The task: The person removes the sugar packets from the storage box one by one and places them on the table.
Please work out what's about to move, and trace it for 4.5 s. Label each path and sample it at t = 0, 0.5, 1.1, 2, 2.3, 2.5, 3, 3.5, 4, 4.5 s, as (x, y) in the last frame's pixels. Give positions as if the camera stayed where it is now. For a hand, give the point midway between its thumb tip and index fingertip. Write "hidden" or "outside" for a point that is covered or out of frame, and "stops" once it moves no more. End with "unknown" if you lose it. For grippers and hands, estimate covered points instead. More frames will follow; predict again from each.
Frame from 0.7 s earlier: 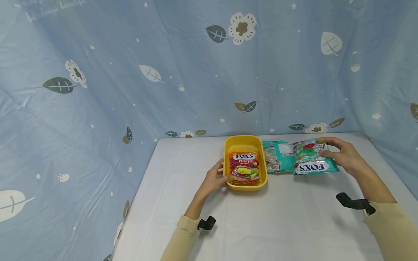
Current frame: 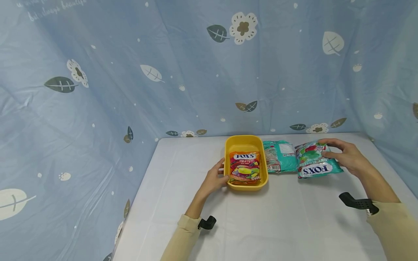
right hand: (321, 146) (321, 145) (320, 145) (320, 148) (321, 150) (320, 151) (322, 154) (322, 157) stops

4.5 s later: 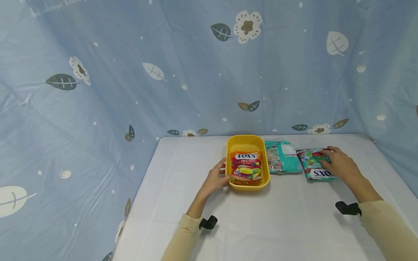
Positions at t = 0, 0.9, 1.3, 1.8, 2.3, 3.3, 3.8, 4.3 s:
right hand: (324, 158) (323, 156) (323, 156) (319, 154) (308, 155) (285, 153) (277, 153) (268, 151)

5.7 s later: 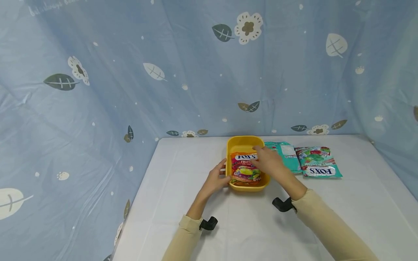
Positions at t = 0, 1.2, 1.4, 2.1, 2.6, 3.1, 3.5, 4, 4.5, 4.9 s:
right hand: (252, 156) (245, 165) (244, 166) (244, 166) stops

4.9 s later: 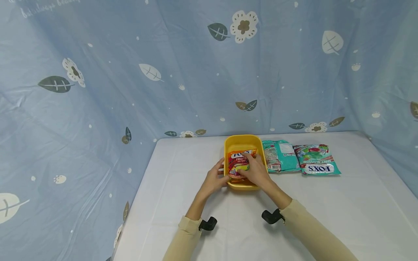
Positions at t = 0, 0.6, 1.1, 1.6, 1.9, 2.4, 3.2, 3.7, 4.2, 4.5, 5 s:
orange Fox's fruits candy packet: (244, 167) (244, 166) (243, 165) (243, 164) (243, 164) (244, 163) (247, 159) (251, 159) (256, 159) (258, 158) (264, 161)
right hand: (240, 163) (240, 166) (242, 164) (242, 163) (243, 162) (245, 160) (248, 156) (253, 156) (259, 156) (262, 156) (267, 157)

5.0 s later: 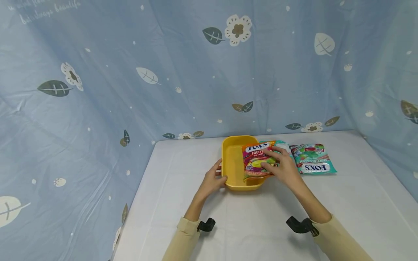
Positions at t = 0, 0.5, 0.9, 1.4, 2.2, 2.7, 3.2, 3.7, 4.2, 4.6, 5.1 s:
orange Fox's fruits candy packet: (260, 161) (267, 162) (271, 164) (277, 168) (285, 175) (286, 182) (284, 186) (282, 188) stops
right hand: (263, 157) (271, 159) (275, 162) (282, 165) (291, 172) (292, 179) (290, 183) (288, 186) (289, 188) stops

